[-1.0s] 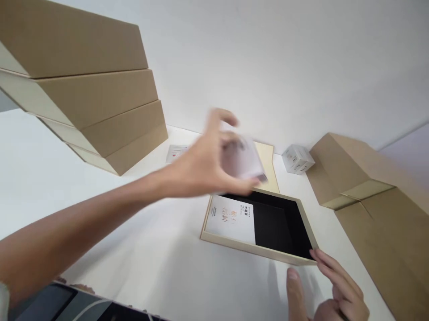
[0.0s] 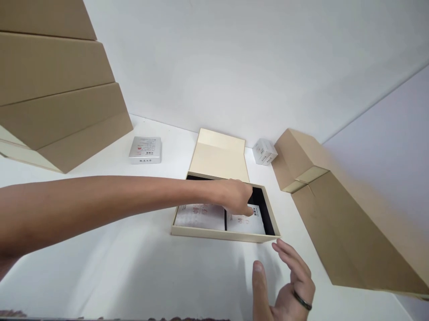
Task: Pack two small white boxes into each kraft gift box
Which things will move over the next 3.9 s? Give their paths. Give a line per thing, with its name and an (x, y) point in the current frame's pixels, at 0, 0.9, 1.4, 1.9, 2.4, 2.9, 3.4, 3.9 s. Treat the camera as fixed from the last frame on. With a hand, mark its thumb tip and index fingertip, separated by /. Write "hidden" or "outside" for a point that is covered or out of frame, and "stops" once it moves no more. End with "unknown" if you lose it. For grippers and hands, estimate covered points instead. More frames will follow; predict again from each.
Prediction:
small white box: (200, 216) (200, 216) (200, 216) (200, 216) (200, 216) (211, 214) (201, 216) (202, 210)
small white box: (145, 150) (152, 145) (156, 148) (173, 164) (205, 186) (242, 213) (240, 217) (243, 216)
left hand: (251, 212)/(242, 205) (173, 157)/(154, 135) (163, 164)/(145, 129) (180, 182)/(173, 158) (301, 216)/(282, 203) (212, 246)/(215, 211) (203, 242)/(221, 213) (219, 170)/(212, 161)
right hand: (258, 262)/(278, 252) (257, 247)/(278, 243) (252, 246)/(272, 247) unknown

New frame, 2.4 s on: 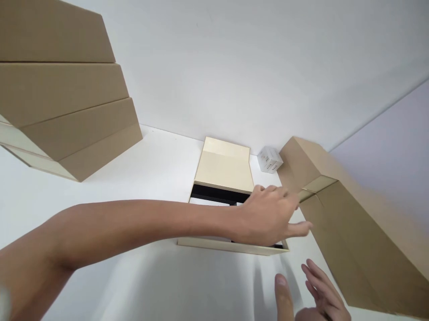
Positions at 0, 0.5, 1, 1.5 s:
small white box: (208, 204) (217, 225) (207, 227) (208, 220)
small white box: (211, 196) (249, 224) (247, 227) (249, 227)
left hand: (310, 230)/(289, 215) (219, 259)/(222, 222) (210, 254)/(227, 223) (226, 181)/(219, 170)
right hand: (277, 267)/(299, 275) (242, 263)/(234, 221) (247, 257)/(240, 232) (248, 251)/(240, 217)

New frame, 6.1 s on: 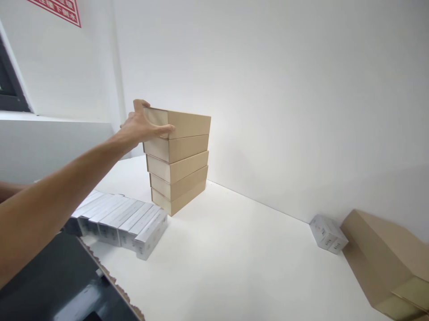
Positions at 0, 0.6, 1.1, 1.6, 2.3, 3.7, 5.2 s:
row of small white boxes: (121, 219) (121, 219) (185, 231) (263, 233) (280, 206) (294, 214) (288, 217)
bunch of four small white boxes: hidden hidden hidden hidden hidden (262, 198) (235, 228)
stack of kraft gift boxes: (177, 169) (177, 169) (177, 169) (177, 169) (177, 169) (177, 169) (169, 166)

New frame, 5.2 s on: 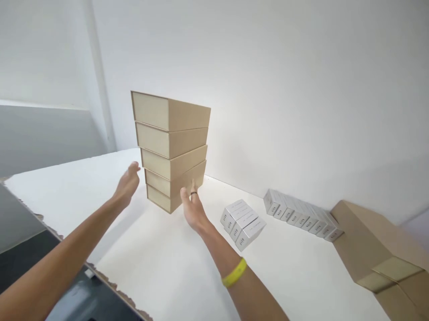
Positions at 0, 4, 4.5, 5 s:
stack of kraft gift boxes: (172, 162) (207, 164) stops
kraft gift box with hinged lid: hidden (312, 306) (305, 300) (317, 288)
right hand: (178, 193)/(190, 184) outside unknown

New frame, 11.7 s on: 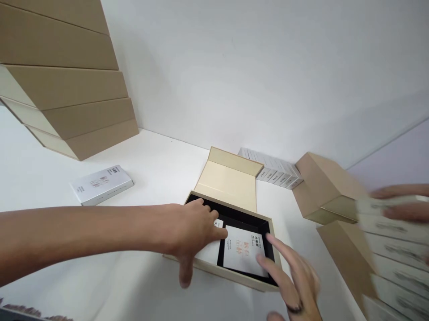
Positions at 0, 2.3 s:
small white box: (209, 239) (206, 259)
small white box: (102, 185) (262, 260)
left hand: (185, 282)/(215, 241) (255, 280)/(247, 235)
right hand: (265, 300)/(256, 253) (272, 303)/(274, 273)

